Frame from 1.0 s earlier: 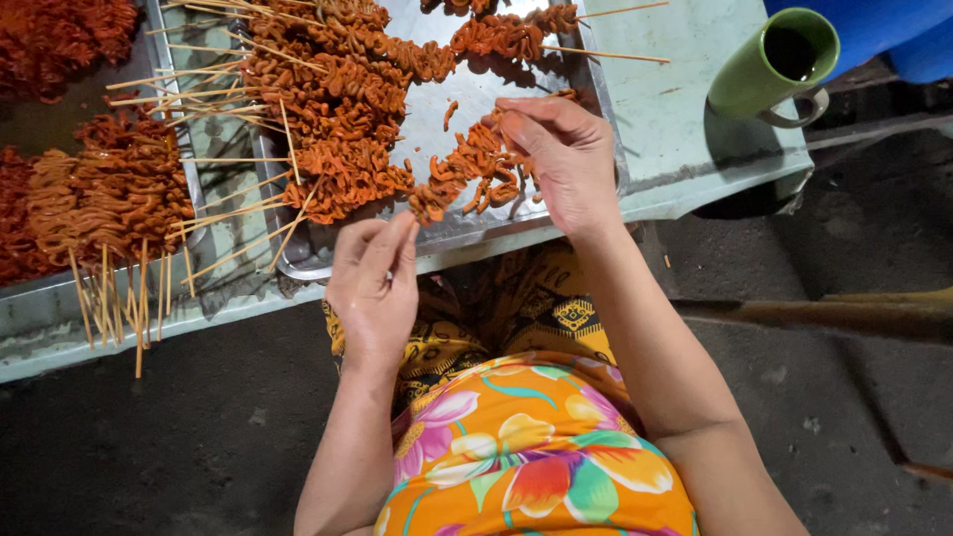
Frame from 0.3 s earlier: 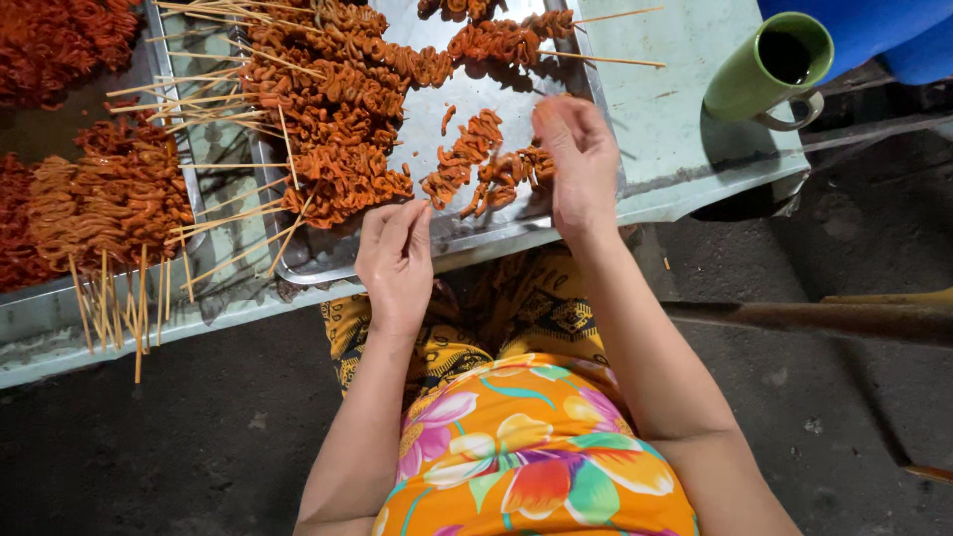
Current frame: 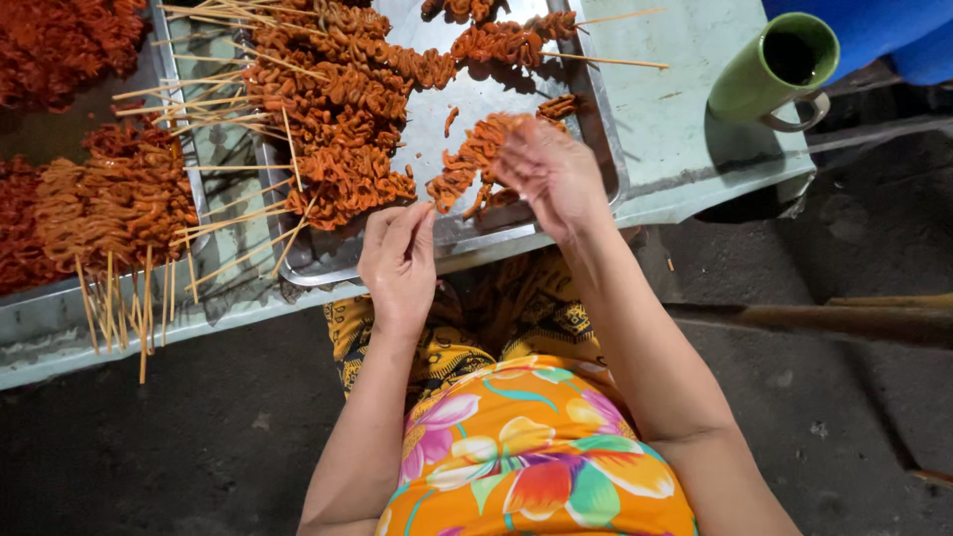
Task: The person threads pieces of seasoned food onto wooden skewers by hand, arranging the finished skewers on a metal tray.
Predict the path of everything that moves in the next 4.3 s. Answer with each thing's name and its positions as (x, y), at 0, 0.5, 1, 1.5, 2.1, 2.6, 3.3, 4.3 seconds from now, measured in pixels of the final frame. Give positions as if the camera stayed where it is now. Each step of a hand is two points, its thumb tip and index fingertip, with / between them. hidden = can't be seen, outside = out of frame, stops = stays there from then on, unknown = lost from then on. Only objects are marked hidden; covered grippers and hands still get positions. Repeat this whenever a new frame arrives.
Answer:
wooden skewer threaded with orange seasoned food: (472, 159) (480, 156) (478, 158) (469, 161) (460, 158) (457, 157) (434, 134) (485, 139)
left hand: (430, 214)/(423, 203) (434, 213)/(429, 201) (434, 214)/(428, 202) (430, 210)/(424, 198) (422, 209)/(416, 198) (422, 206)/(416, 195) (411, 196)/(406, 185) (448, 198)/(441, 190)
right hand: (528, 121)/(506, 125) (537, 117)/(528, 110) (534, 121)/(528, 112) (516, 131)/(513, 127) (513, 134)/(494, 130) (508, 141)/(502, 139) (494, 165)/(484, 152) (460, 181)/(465, 132)

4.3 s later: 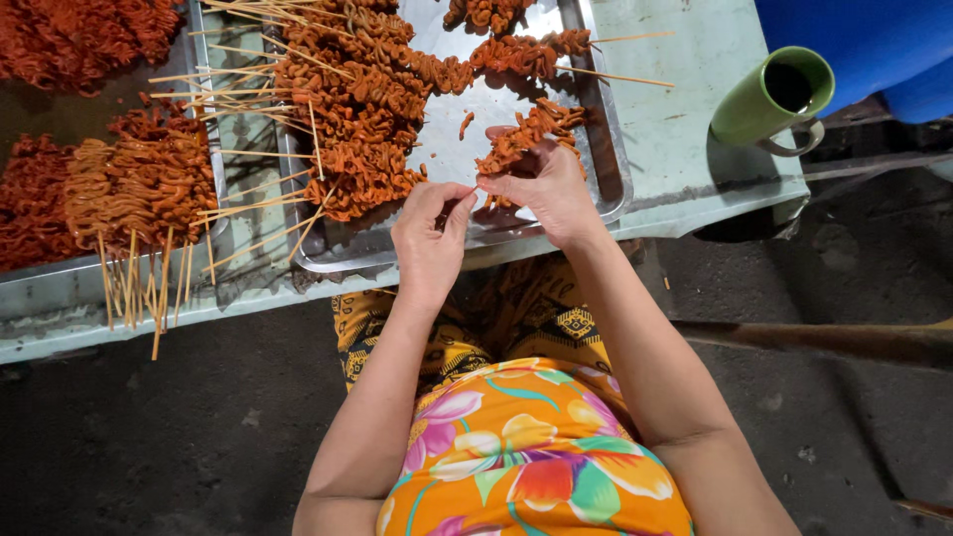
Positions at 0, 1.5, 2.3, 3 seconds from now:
wooden skewer threaded with orange seasoned food: (514, 143) (43, 213) (37, 226) (37, 226)
left hand: (469, 199)/(463, 191) (55, 281)/(62, 271) (621, 432)/(636, 399) (451, 358)/(463, 334)
right hand: (482, 184)/(488, 139) (536, 149)/(534, 120) (526, 152)/(520, 136) (521, 166)/(510, 149)

